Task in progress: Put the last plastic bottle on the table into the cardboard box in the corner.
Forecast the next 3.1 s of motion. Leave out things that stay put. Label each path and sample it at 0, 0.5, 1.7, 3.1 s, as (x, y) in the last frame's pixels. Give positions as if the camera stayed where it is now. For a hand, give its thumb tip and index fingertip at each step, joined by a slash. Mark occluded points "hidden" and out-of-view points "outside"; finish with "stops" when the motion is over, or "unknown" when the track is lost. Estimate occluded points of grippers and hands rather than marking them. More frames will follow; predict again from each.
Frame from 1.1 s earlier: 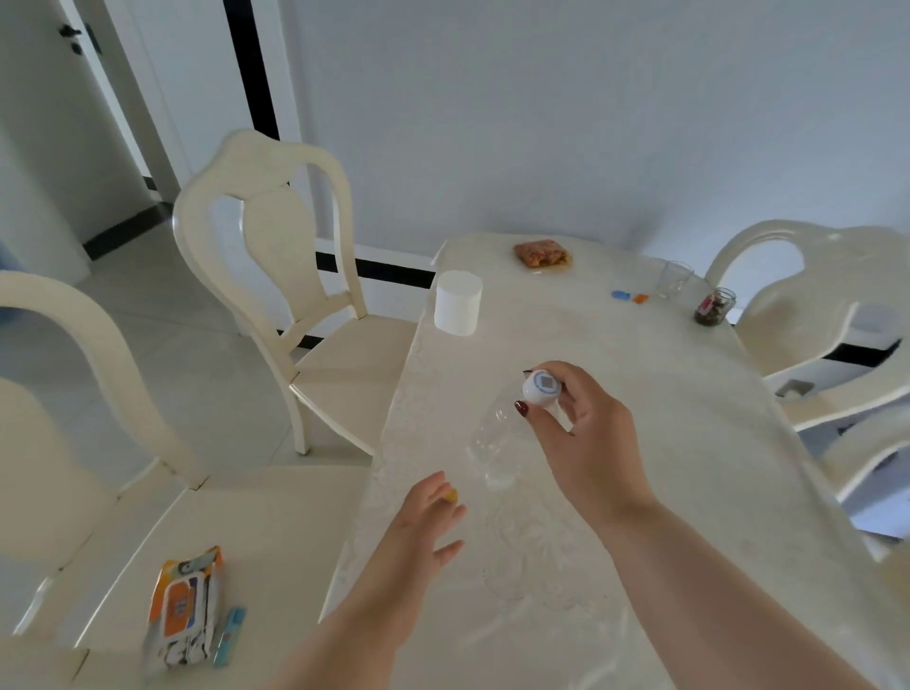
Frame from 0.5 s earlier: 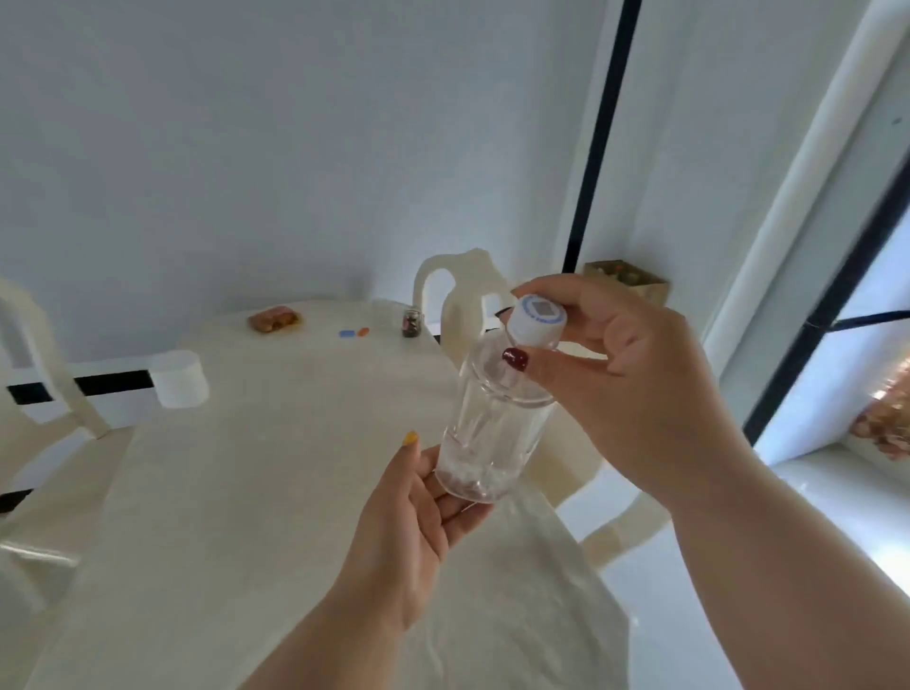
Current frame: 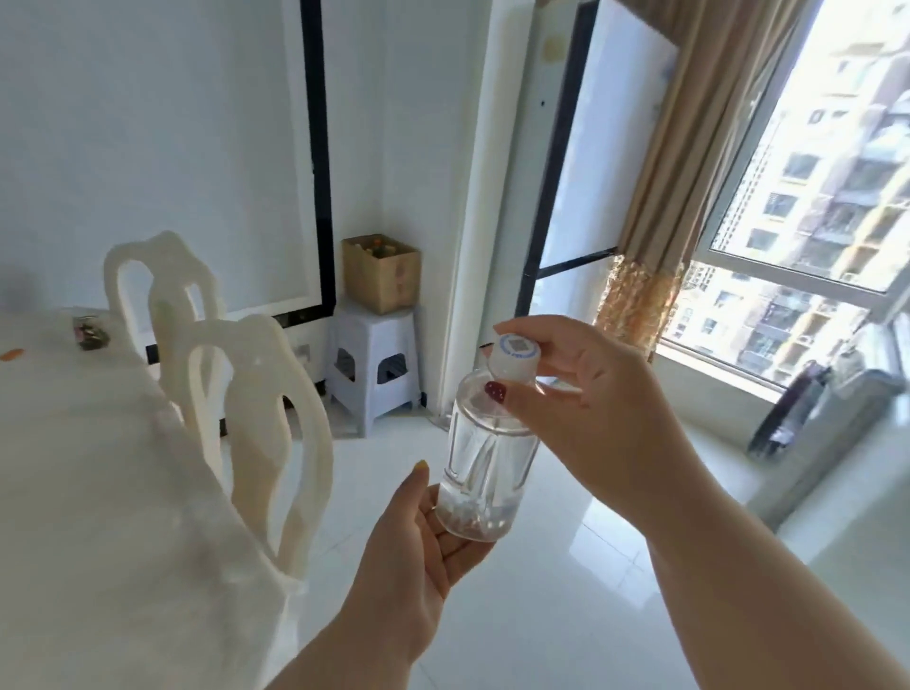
clear plastic bottle with white cap: (489, 444) (552, 325) (439, 201) (384, 262)
left hand: (428, 468)/(472, 486) (515, 347)/(537, 361) (422, 217)/(431, 225) (360, 237)/(359, 250)
right hand: (491, 391)/(494, 333) (555, 286)/(557, 261) (439, 178)/(438, 169) (385, 262)/(382, 259)

